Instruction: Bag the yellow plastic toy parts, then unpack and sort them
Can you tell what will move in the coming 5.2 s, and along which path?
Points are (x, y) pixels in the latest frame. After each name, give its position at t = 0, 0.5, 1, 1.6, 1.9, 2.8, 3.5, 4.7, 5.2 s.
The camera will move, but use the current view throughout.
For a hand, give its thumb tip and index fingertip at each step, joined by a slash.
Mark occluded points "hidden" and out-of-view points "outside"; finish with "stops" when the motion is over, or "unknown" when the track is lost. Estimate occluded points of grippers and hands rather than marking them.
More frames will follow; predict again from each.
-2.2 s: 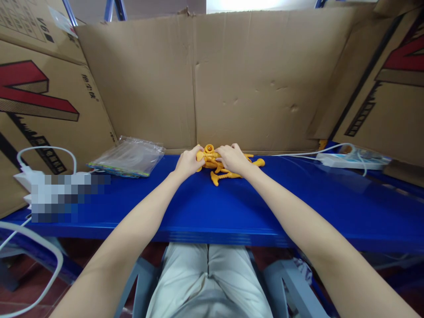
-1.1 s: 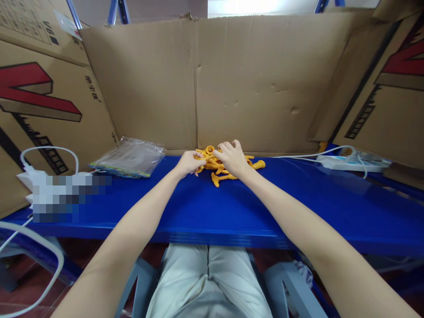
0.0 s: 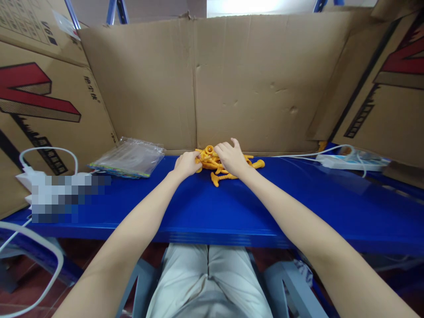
yellow T-handle corkscrew: (201, 156) (183, 147) (177, 150) (170, 153) (167, 158) (166, 157) hidden (166, 157) (166, 157)
yellow plastic corkscrew sleeve: (217, 153) (253, 136) (271, 159) (266, 157) (263, 155) (262, 155) hidden (261, 155) (261, 155)
yellow T-handle corkscrew: hidden hidden hidden hidden hidden hidden hidden (233, 143) (203, 148)
yellow plastic corkscrew sleeve: (259, 163) (259, 163) (259, 163) (259, 163) (259, 163) (259, 163) (259, 163) (236, 140) (224, 154)
left hand: (199, 164)/(201, 160) (184, 156)/(187, 151) unknown
right hand: (222, 153)/(215, 152) (249, 136)/(252, 133) (266, 162)/(269, 162) (262, 160)/(267, 161) (259, 159)/(264, 160) (263, 159)/(263, 159) unknown

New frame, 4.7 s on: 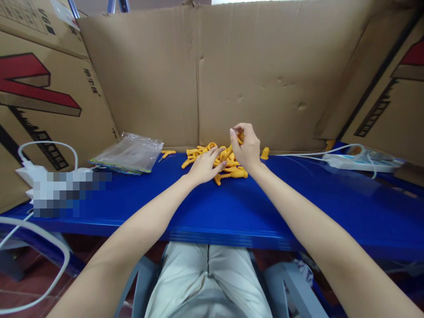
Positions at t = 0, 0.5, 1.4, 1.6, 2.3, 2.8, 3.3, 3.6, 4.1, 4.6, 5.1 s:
yellow T-handle corkscrew: (237, 140) (205, 145) (206, 151) (206, 152) (205, 152) (205, 152) (205, 152) (204, 152) (205, 154) (200, 153) (196, 144)
yellow plastic corkscrew sleeve: (240, 136) (227, 151) (224, 150) (224, 150) (223, 152) (224, 150) (225, 151) (225, 153) (225, 152) (233, 144) (272, 158)
left hand: (225, 161)/(224, 149) (209, 152)/(210, 145) (208, 155)/(209, 148) (208, 156)/(208, 148) (207, 157)/(208, 147) (208, 156)/(207, 148) (208, 157)/(208, 148) (206, 156)/(207, 147) (206, 158)/(207, 151) (194, 157)/(199, 152) (201, 154)/(197, 144)
right hand: (232, 131)/(230, 130) (221, 152)/(220, 151) (225, 152)/(222, 150) (226, 150)/(223, 149) (227, 153)/(221, 151) (225, 154)/(221, 149) (226, 153)/(222, 149) (223, 156)/(221, 151) (226, 155)/(222, 151) (233, 146)/(231, 143) (269, 158)/(273, 158)

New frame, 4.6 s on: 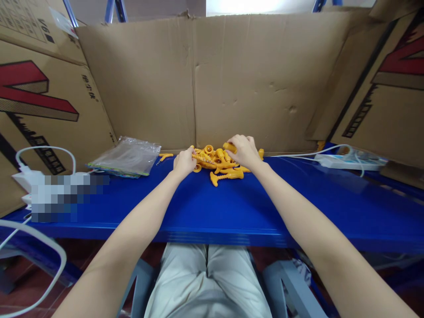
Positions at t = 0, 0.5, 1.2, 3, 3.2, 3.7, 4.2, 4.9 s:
yellow T-handle corkscrew: (197, 155) (193, 147) (178, 145) (167, 155) stops
yellow plastic corkscrew sleeve: (229, 147) (267, 159) (268, 156) (263, 153) stops
yellow T-handle corkscrew: hidden hidden hidden hidden hidden hidden (239, 140) (193, 149)
yellow plastic corkscrew sleeve: hidden hidden hidden hidden hidden hidden (253, 140) (215, 146)
left hand: (192, 159)/(196, 155) (198, 156)/(195, 147) (196, 146)/(181, 137) (172, 164)/(176, 158) (172, 164)/(174, 159) (178, 141)/(181, 136) (194, 157)/(200, 145) (194, 152)/(194, 144)
right hand: (229, 148)/(227, 145) (264, 160)/(267, 159) (265, 163)/(264, 161) (261, 161)/(258, 160) (263, 159)/(261, 161) (243, 160)/(245, 162) (248, 141)/(249, 142) (208, 150)/(210, 148)

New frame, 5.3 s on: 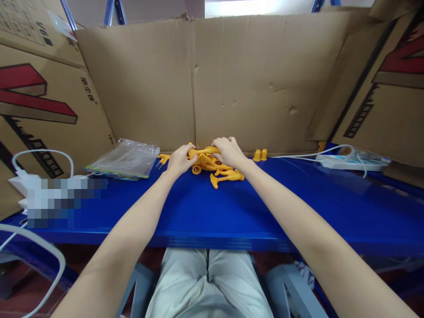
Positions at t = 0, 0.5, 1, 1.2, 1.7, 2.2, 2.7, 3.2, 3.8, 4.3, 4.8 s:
yellow T-handle corkscrew: (193, 153) (195, 155) (194, 155) (194, 155) (190, 154) (180, 148) (171, 146) (164, 150) (167, 147) hidden hidden
yellow plastic corkscrew sleeve: (213, 149) (213, 153) (212, 151) (211, 152) (221, 145) (269, 145) (274, 156) (271, 155) stops
left hand: (195, 156)/(195, 148) (196, 157)/(196, 150) (196, 157)/(196, 150) (196, 157)/(196, 151) (191, 156)/(192, 152) (179, 151)/(180, 147) (177, 151)/(174, 146) (176, 153)/(171, 142) (174, 155)/(172, 146) unknown
right hand: (214, 152)/(212, 149) (210, 156)/(211, 153) (214, 154)/(211, 148) (211, 155)/(210, 152) (221, 146)/(220, 144) (266, 145)/(269, 145) (270, 160)/(270, 160) (266, 162)/(266, 160) (265, 162)/(261, 160) (255, 163)/(253, 159) (255, 162)/(253, 160)

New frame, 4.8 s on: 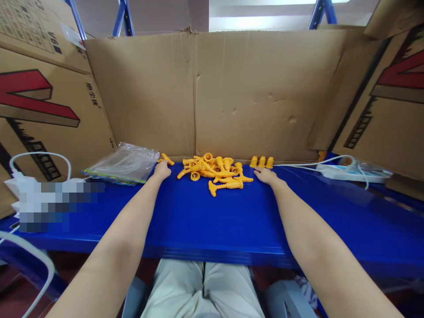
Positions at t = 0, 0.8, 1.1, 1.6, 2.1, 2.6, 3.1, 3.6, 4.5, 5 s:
yellow T-handle corkscrew: (247, 178) (247, 178) (251, 179) (233, 148) (199, 156) (195, 153) (194, 159) (196, 163) (199, 168) (183, 155)
yellow plastic corkscrew sleeve: (238, 167) (238, 167) (243, 166) (243, 135) (218, 141) (216, 159) (211, 155) (211, 155) (228, 148) (251, 167)
right hand: (254, 170)/(253, 168) (239, 171)/(240, 165) (243, 171)/(244, 168) (232, 136)/(234, 135) (208, 142)/(207, 141) (208, 160)/(209, 160) (216, 154)/(212, 154) (216, 153)/(212, 154) (230, 146)/(226, 146) (248, 166)/(250, 164)

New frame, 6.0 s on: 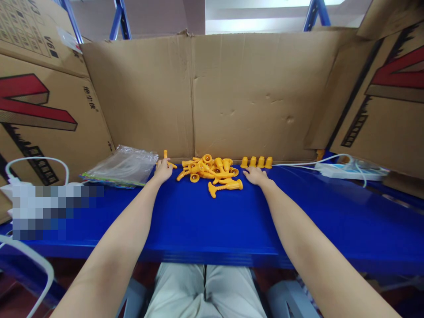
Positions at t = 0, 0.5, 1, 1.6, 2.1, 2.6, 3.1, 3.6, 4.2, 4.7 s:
yellow T-handle corkscrew: (166, 157) (167, 157) (164, 163) (165, 167) stops
yellow corkscrew with sleeve: hidden (186, 172) (186, 172) (187, 170) (192, 159) (208, 161) (209, 162) (208, 159) (211, 162) (210, 164)
left hand: (170, 165)/(171, 159) (170, 168)/(172, 160) (170, 175)/(175, 169) (182, 175)/(187, 171) (184, 160)/(187, 159) (201, 161)/(203, 156) (204, 164)/(202, 163) (202, 162)/(201, 158) (207, 166)/(206, 165) (206, 168)/(203, 164)
right hand: (243, 170)/(242, 168) (241, 171)/(240, 167) (242, 171)/(242, 174) (242, 172)/(242, 174) (237, 154)/(235, 154) (216, 165)/(215, 161) (220, 162)/(216, 161) (217, 164)/(215, 160) (224, 159)/(217, 161) (218, 167)/(217, 163)

